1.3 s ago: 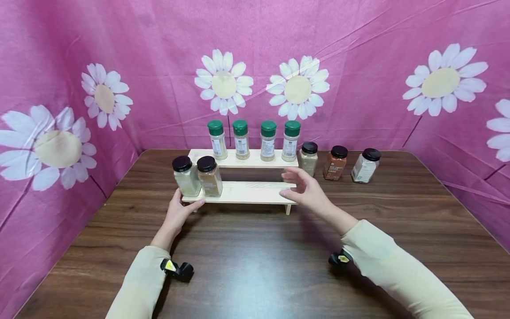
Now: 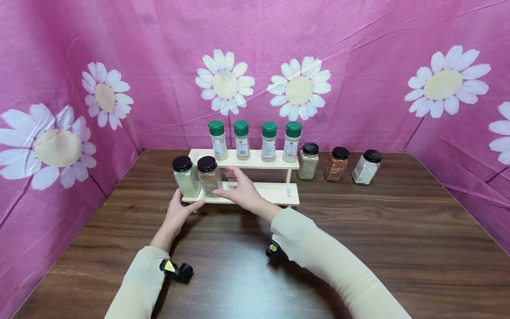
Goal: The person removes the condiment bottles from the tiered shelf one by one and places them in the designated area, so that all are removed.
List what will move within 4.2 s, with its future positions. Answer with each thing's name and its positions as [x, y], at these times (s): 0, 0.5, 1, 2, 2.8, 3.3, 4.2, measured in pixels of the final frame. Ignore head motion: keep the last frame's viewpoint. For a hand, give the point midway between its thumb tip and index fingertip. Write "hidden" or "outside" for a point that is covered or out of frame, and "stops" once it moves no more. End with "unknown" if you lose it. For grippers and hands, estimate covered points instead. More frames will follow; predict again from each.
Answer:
black-lidded jar of brown spice: [210, 176] [209, 176] [210, 176] [222, 179] [274, 184] [298, 188] [322, 176]
right hand: [223, 179] [214, 176] [212, 174] [226, 176] [281, 181] [307, 185] [331, 176]

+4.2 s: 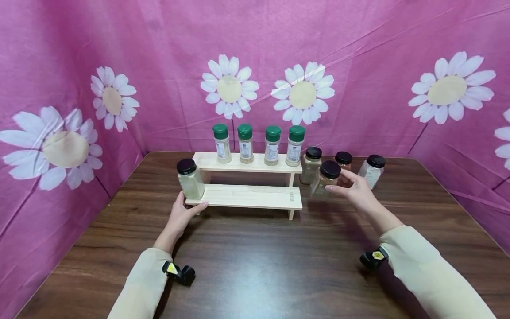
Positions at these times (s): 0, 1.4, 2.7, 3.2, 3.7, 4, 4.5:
black-lidded jar of brown spice: [325, 180] [316, 185] stops
right hand: [333, 180] [324, 183] [331, 178] [340, 186] [338, 194] [323, 200] [287, 199]

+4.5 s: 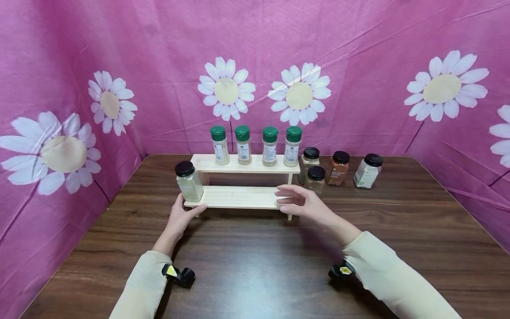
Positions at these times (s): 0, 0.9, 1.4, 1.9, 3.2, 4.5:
black-lidded jar of pale green spice: [188, 181] [188, 181] [188, 181] [188, 181] [188, 182] [202, 185]
right hand: [285, 199] [242, 191] [220, 186] [207, 182] [192, 179] [207, 182]

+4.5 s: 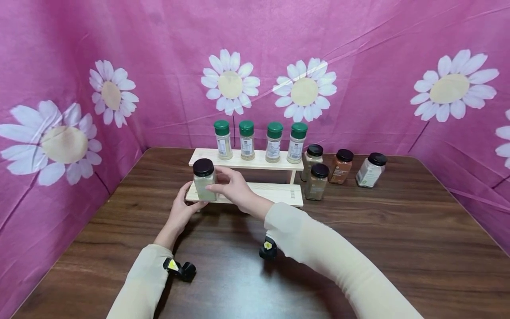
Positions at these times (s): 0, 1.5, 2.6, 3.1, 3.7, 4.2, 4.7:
black-lidded jar of pale green spice: [205, 180] [285, 191] [332, 195] [344, 193] [350, 187] stops
right hand: [210, 178] [294, 190] [345, 196] [357, 195] [364, 188] [361, 182] [363, 183]

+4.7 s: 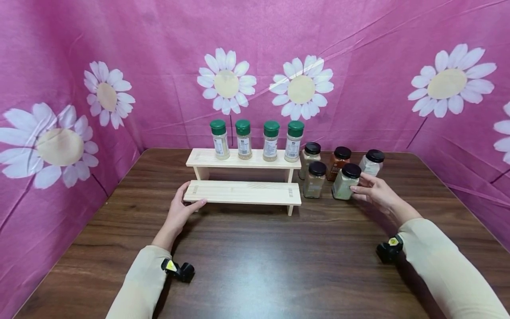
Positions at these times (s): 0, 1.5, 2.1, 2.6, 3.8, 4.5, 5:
green-capped spice shaker: [294, 141] [294, 141] [294, 141] [294, 141] [294, 142] [295, 142] [306, 138]
right hand: [361, 181] [364, 165] [356, 146] [333, 141] [300, 137] [299, 137] [310, 133]

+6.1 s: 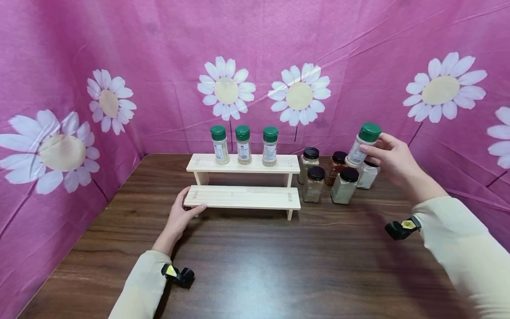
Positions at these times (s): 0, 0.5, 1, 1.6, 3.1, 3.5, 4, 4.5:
green-capped spice shaker: [363, 145] [383, 154] [381, 170] [379, 185] [375, 189] stops
right hand: [370, 141] [391, 152] unknown

